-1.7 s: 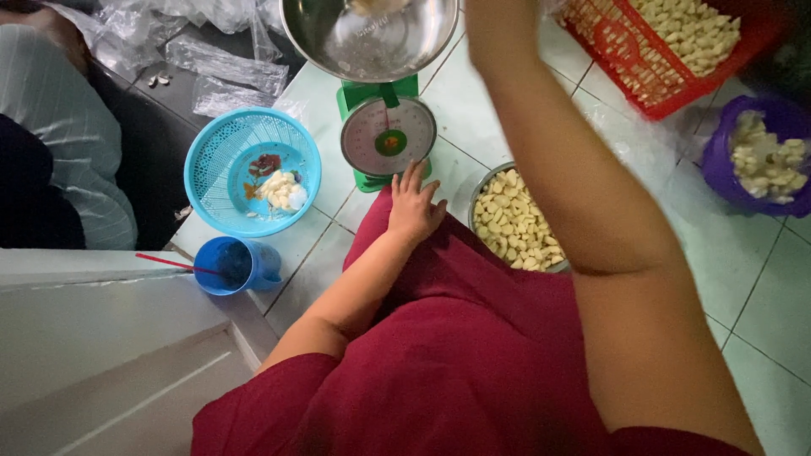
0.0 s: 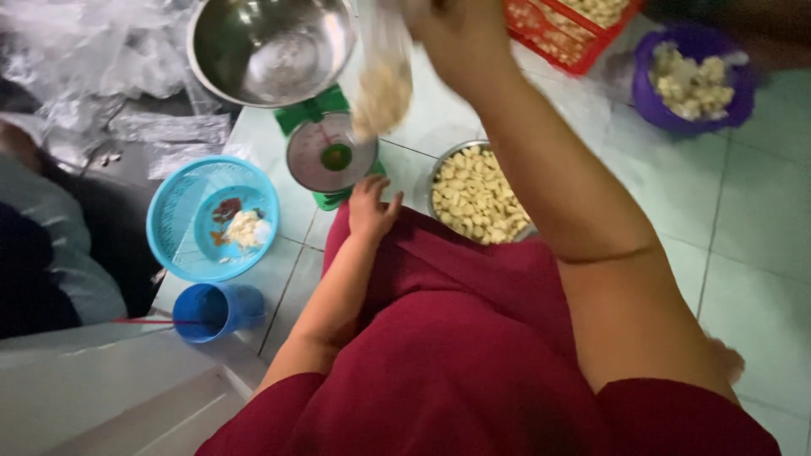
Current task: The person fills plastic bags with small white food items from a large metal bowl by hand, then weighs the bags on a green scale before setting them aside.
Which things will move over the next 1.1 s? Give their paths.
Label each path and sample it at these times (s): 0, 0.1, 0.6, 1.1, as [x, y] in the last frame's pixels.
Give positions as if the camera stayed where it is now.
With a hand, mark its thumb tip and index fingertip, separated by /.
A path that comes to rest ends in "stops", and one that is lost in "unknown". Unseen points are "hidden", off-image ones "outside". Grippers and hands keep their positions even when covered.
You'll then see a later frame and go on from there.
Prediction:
small clear plastic bag of garlic cloves: hidden [427, 151] [486, 242] [512, 287]
left hand: [400, 196]/[389, 183] [409, 204]/[388, 175] [498, 245]/[497, 258] [521, 308]/[504, 315]

